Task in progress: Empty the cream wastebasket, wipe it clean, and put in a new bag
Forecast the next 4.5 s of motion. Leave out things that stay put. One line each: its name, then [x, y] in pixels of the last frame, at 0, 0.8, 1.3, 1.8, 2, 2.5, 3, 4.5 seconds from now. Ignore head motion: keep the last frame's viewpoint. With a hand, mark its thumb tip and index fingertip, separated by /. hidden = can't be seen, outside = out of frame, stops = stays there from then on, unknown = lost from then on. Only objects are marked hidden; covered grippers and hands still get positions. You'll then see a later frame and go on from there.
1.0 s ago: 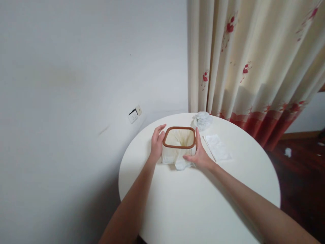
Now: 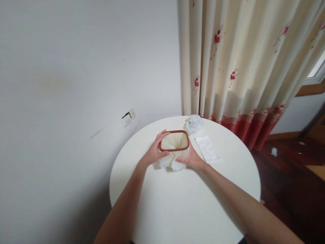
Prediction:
cream wastebasket with liner: [174, 150] [167, 143] [155, 137] [151, 138] stops
brown wastebasket rim ring: [174, 140] [165, 134] [151, 128] stops
thin white plastic bag: [193, 124] [192, 124] [185, 130] [184, 160] [181, 155] [181, 161] [184, 166] [187, 159]
left hand: [170, 155]/[169, 134] [165, 142]/[162, 142] [153, 135]/[154, 131] [182, 152]/[179, 146] [178, 149]/[178, 145] [174, 144]/[177, 142] [177, 152]/[178, 151] [184, 156]/[179, 157]
right hand: [176, 160]/[183, 131] [193, 128]/[196, 123] [191, 123]/[191, 123] [187, 143]/[189, 145] [185, 137]/[185, 139] [181, 147]/[180, 147] [182, 152]/[181, 152] [188, 149]/[184, 149]

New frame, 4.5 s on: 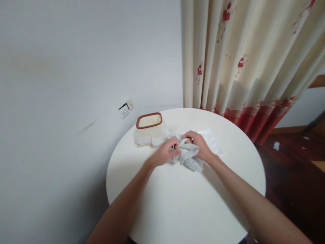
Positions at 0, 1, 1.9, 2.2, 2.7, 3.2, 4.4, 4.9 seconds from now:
thin white plastic bag: [187, 154] [178, 157] [188, 145] [194, 141] [176, 149] [165, 140] [170, 148] [172, 150]
crumpled paper scraps: hidden hidden hidden hidden hidden [178, 160] [173, 166] [174, 166]
left hand: [183, 151]/[178, 152] [177, 150]/[179, 148] [183, 147]/[180, 147] [187, 151]/[186, 151] [170, 138]/[172, 135] [130, 120]/[133, 118] [144, 117]/[147, 115] [164, 113]/[161, 121]
right hand: [188, 143]/[184, 143] [182, 143]/[181, 143] [192, 128]/[193, 132] [207, 122]/[208, 125] [183, 137]/[176, 135] [187, 145]/[188, 150] [178, 151]/[178, 147] [177, 151]/[179, 150]

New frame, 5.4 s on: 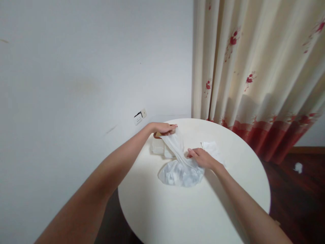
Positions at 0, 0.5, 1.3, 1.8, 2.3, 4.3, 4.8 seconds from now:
thin white plastic bag: [179, 161] [180, 167] [157, 151] [157, 117] [159, 106] [216, 54] [195, 115]
crumpled paper scraps: [180, 176] [182, 176] [156, 156] [157, 126] [159, 127] [164, 135] [164, 135]
right hand: [189, 151]/[188, 158] [204, 165]/[198, 168] [206, 136]/[210, 138] [194, 89]/[193, 91] [190, 67]/[188, 73] [234, 22]/[236, 42] [187, 84]/[193, 88]

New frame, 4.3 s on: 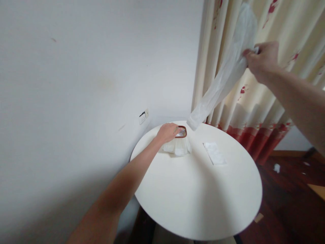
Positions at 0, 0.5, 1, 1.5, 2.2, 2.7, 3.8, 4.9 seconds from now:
cream wastebasket with liner: [178, 142] [178, 142] [178, 142] [178, 142] [178, 142] [178, 142] hidden [169, 138]
brown wastebasket rim ring: [178, 131] [178, 131] [178, 131] [178, 131] [178, 131] [178, 131] hidden [167, 130]
thin white plastic bag: [231, 71] [216, 117] [159, 136] [146, 148] [147, 152] stops
folded white wipe: [215, 153] [215, 153] [215, 153] [215, 153] [212, 152] [178, 177] [145, 144] [165, 143]
crumpled paper scraps: [181, 133] [181, 133] [181, 133] [181, 133] [181, 133] [181, 133] hidden [168, 131]
left hand: [183, 131]/[181, 131] [171, 125]/[172, 120] [161, 156]/[149, 141] [147, 157]/[138, 149] [165, 156]/[165, 157] [174, 171]/[176, 164] [142, 143]/[140, 136] [193, 156]/[191, 148]
right hand: [246, 51]/[246, 65] [208, 92]/[213, 95] [160, 106]/[157, 104] unknown

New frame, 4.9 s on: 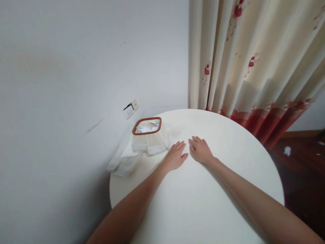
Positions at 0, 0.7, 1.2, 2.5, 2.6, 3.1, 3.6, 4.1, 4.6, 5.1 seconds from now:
cream wastebasket with liner: [149, 136] [149, 136] [149, 136] [159, 138] [163, 138] [179, 143] [186, 147] [186, 148] [185, 150] [185, 150]
brown wastebasket rim ring: [147, 126] [147, 126] [147, 126] [156, 127] [160, 127] [177, 130] [184, 135] [185, 135] [184, 138] [184, 138]
crumpled paper scraps: [148, 127] [148, 127] [148, 127] [156, 129] [161, 129] [177, 133] [185, 137] [186, 139] [184, 140] [184, 141]
left hand: [187, 154]/[186, 144] [189, 153]/[194, 148] [144, 138]/[141, 131] [143, 132]/[146, 131] [147, 132]/[149, 132] [162, 137]/[164, 132] [169, 139]/[169, 131] [165, 137]/[169, 132] [168, 141]/[171, 128] [173, 152]/[172, 128]
right hand: [192, 147]/[189, 140] [194, 148]/[190, 143] [194, 148]/[190, 143] [194, 148]/[191, 143] [194, 148]/[191, 143] [204, 140]/[199, 131] [202, 137]/[196, 125] [203, 139]/[197, 124] [200, 141]/[193, 127] [197, 148]/[194, 127]

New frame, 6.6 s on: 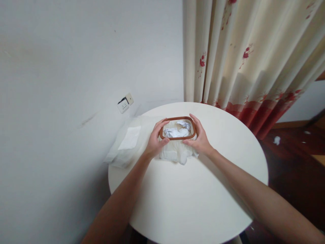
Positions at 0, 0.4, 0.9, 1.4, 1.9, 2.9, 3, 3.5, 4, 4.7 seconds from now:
left hand: [169, 140]/[170, 122] [169, 140]/[170, 124] [170, 140]/[170, 126] [170, 141]/[166, 121] [170, 141]/[166, 120] [170, 143]/[163, 118] [170, 143]/[163, 118] [171, 143]/[166, 120] stops
right hand: [181, 143]/[189, 114] [182, 142]/[187, 117] [183, 141]/[185, 118] [183, 141]/[187, 116] [183, 141]/[187, 115] [185, 139]/[188, 121] [185, 138]/[189, 122] [186, 140]/[189, 122] [185, 142]/[189, 124] [186, 141]/[187, 125]

